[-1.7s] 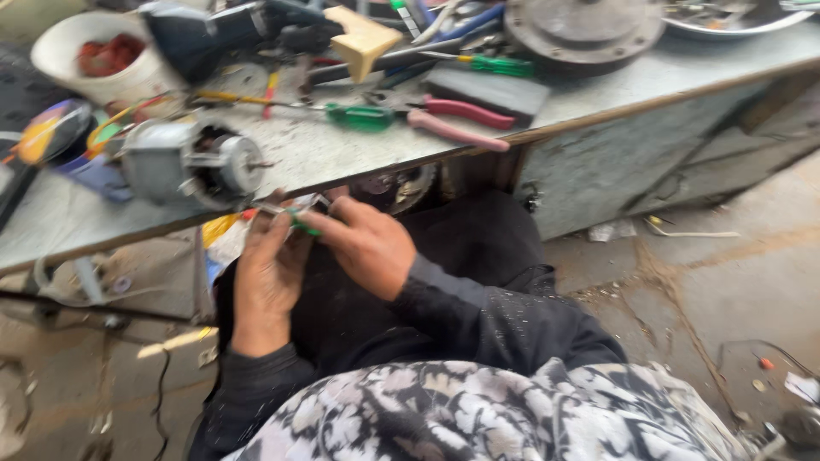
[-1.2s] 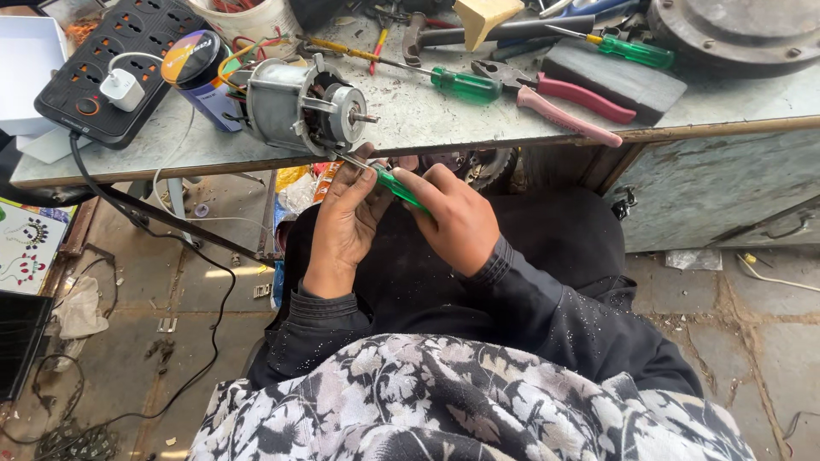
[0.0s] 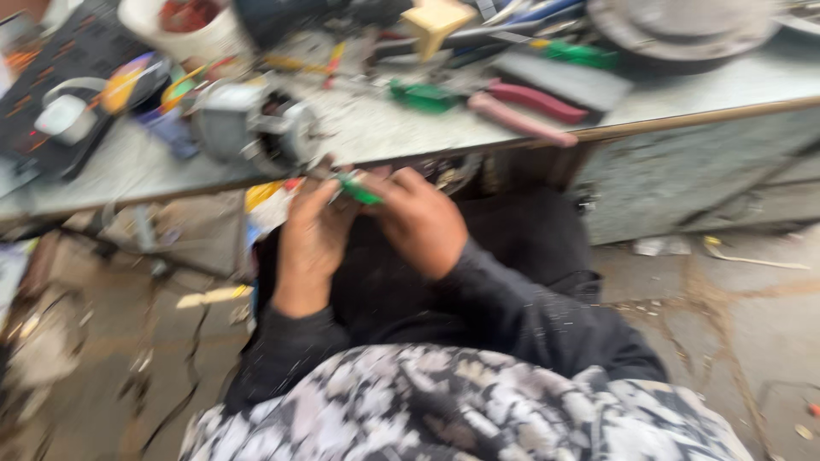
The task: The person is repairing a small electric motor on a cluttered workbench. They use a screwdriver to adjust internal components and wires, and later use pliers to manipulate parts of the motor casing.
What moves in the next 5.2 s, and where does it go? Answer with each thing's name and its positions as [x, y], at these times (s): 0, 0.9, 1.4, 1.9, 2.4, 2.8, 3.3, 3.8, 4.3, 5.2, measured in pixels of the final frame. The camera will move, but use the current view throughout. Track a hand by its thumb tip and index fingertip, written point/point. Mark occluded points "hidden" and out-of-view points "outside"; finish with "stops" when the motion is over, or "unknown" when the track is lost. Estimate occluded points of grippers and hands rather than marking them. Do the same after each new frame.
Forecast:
right hand: [370, 211]/[357, 176] [369, 214]/[360, 172] [372, 206]/[357, 168] [376, 208]/[355, 171] [375, 211]/[358, 173] [374, 211]/[359, 172] [367, 215]/[378, 158] [367, 206]/[370, 166] [375, 211]/[360, 171] [378, 202]/[381, 174]

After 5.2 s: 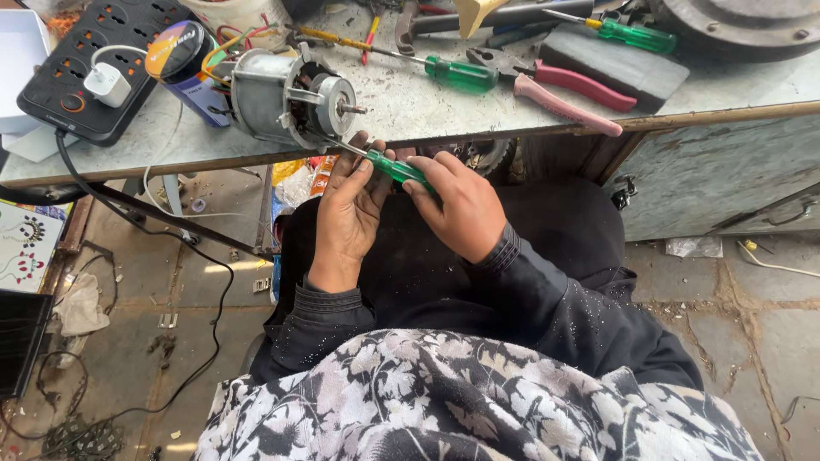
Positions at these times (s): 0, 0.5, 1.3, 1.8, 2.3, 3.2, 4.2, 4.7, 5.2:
right hand: [407, 189]/[412, 159] [408, 184]/[413, 156] [407, 183]/[399, 152] [405, 193]/[388, 154] [396, 194]/[412, 142] [397, 189]/[404, 152] [403, 197]/[391, 155] [430, 174]/[422, 139] [463, 156]/[468, 98]

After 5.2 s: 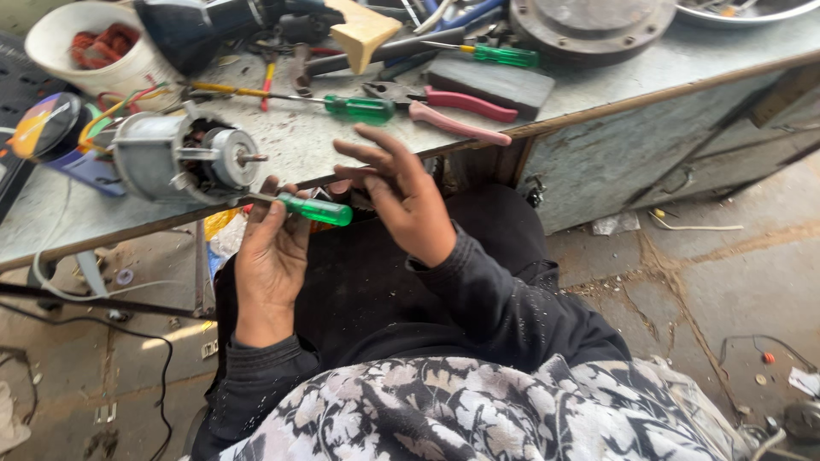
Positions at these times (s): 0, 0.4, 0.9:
right hand: [370, 181]/[360, 127] [375, 180]/[386, 107] [364, 187]/[356, 130]

